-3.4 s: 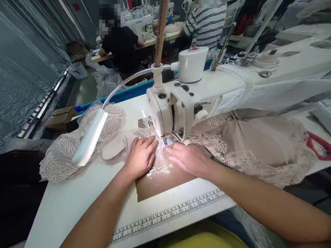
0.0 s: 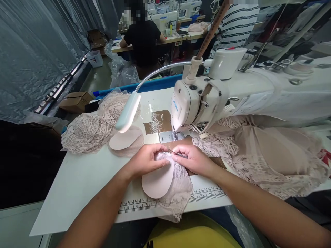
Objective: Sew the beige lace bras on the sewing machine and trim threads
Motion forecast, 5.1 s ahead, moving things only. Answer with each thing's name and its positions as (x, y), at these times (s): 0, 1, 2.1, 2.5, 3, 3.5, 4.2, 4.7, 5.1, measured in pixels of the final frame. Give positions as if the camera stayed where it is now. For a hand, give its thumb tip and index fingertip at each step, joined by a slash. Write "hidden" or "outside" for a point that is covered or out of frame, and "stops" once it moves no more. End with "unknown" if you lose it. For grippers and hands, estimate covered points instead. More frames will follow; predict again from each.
beige lace bra cup with oval pad: (164, 183) (159, 178) (162, 185) (162, 186) (164, 184) (165, 185) (166, 188) stops
left hand: (169, 162)/(169, 155) (166, 156)/(169, 156) (168, 164)/(155, 166) (170, 163)/(161, 166) (166, 160)/(163, 164) (168, 162)/(157, 166) (167, 162)/(157, 164) (165, 162)/(157, 167) (167, 163)/(157, 167)
right hand: (172, 156)/(172, 159) (172, 157)/(168, 153) (170, 161)/(165, 158) (169, 163)/(165, 153) (172, 159)/(168, 156) (171, 159)/(167, 158) (167, 161)/(164, 150) (171, 160)/(167, 156) (168, 159)/(165, 159)

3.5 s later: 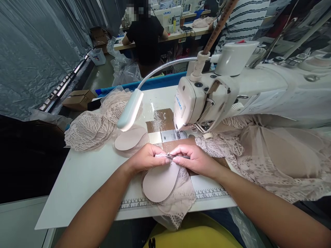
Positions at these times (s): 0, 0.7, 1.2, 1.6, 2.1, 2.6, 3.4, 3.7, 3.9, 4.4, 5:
beige lace bra cup with oval pad: (167, 185) (168, 188) (169, 187) (169, 187) (169, 187) (169, 187) (174, 189) (178, 188) (177, 191) (176, 191) (175, 193)
left hand: (171, 161)/(159, 165) (170, 161)/(159, 163) (167, 161)/(159, 166) (170, 163)/(159, 166) (170, 162)/(158, 166) (171, 163)/(159, 166) (167, 161)/(166, 159) (157, 172)/(157, 169) (166, 168)/(166, 162) (172, 164)/(173, 164) (174, 165)/(172, 170)
right hand: (174, 159)/(169, 157) (170, 160)/(167, 149) (173, 159)/(169, 155) (171, 159)/(167, 158) (172, 159)/(168, 158) (171, 158)/(167, 158) (171, 159)/(171, 160) (176, 160)/(174, 161) (176, 164)/(173, 165) (176, 163)/(170, 159) (171, 163)/(169, 163)

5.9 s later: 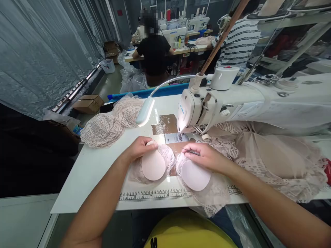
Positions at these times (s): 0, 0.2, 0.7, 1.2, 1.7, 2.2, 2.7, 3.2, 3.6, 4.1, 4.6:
beige lace bra cup with oval pad: (153, 165) (153, 166) (160, 167) (162, 164) (163, 163) (163, 165) (164, 165) (165, 164) (164, 163) (168, 160) (168, 154)
black thread snips: (191, 152) (178, 151) (176, 149) (178, 149) (177, 152) (176, 152) (177, 151) (178, 153) (179, 157) (179, 160) (178, 168)
left hand: (158, 146)/(152, 151) (160, 148)/(154, 152) (162, 158)/(159, 158) (168, 154)/(167, 157) (169, 154)/(170, 158) (171, 156)/(164, 162) (168, 152)/(169, 155) (168, 155)/(166, 154) (161, 156)/(160, 155) (161, 156)/(158, 154) (160, 153)/(160, 158)
right hand: (187, 154)/(183, 156) (171, 156)/(167, 149) (170, 154)/(168, 149) (173, 150)/(168, 145) (172, 154)/(169, 151) (172, 154)/(169, 154) (172, 155)/(170, 152) (174, 155)/(174, 154) (179, 158)/(174, 157) (180, 156)/(175, 158) (179, 157)/(177, 161)

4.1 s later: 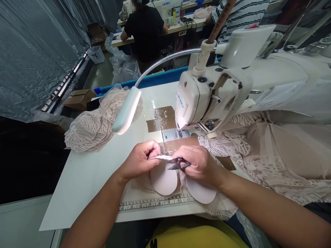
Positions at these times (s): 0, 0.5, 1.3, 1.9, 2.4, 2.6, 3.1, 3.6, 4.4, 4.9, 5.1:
beige lace bra cup with oval pad: (163, 177) (164, 170) (162, 169) (164, 164) (164, 164) (162, 162) (162, 172) (161, 173) (161, 156) (184, 178) (186, 184)
black thread snips: (179, 164) (178, 175) (177, 180) (177, 179) (176, 177) (176, 176) (182, 159) (182, 151) (186, 150) (186, 150) (184, 153)
left hand: (157, 160)/(153, 159) (156, 157)/(156, 164) (158, 156)/(156, 162) (160, 154)/(157, 161) (159, 153)/(155, 159) (156, 151)/(152, 156) (162, 153)/(163, 152) (164, 153)/(166, 153) (155, 145)/(157, 138) (165, 157)/(165, 139) (170, 166)/(169, 155)
right hand: (181, 159)/(174, 163) (179, 162)/(177, 166) (178, 165)/(176, 172) (178, 166)/(179, 173) unknown

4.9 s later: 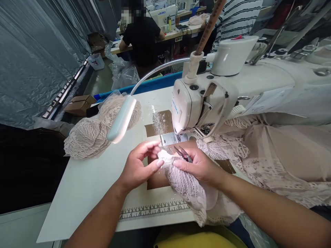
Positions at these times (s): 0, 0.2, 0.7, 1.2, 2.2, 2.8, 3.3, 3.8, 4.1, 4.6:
beige lace bra cup with oval pad: (183, 183) (184, 190) (179, 187) (173, 186) (173, 186) (174, 185) (175, 185) (176, 187) (176, 189) (174, 187)
black thread snips: (184, 155) (182, 158) (182, 153) (171, 154) (171, 155) (175, 154) (172, 153) (171, 153) (177, 155) (171, 156)
left hand: (163, 163)/(163, 144) (167, 171)/(167, 160) (166, 159)/(167, 159) (163, 156)/(165, 154) (164, 157)/(165, 160) (164, 154)/(167, 154) (165, 155)/(168, 156) (170, 164)/(171, 168) (167, 159)/(165, 165) (164, 156)/(168, 159)
right hand: (174, 163)/(174, 166) (174, 167)/(174, 168) (175, 157)/(171, 152) (177, 159)/(169, 148) (178, 160)/(169, 149) (177, 158)/(171, 149) (177, 158)/(171, 147) (178, 155)/(171, 147) (179, 157)/(172, 149) (177, 161)/(170, 150)

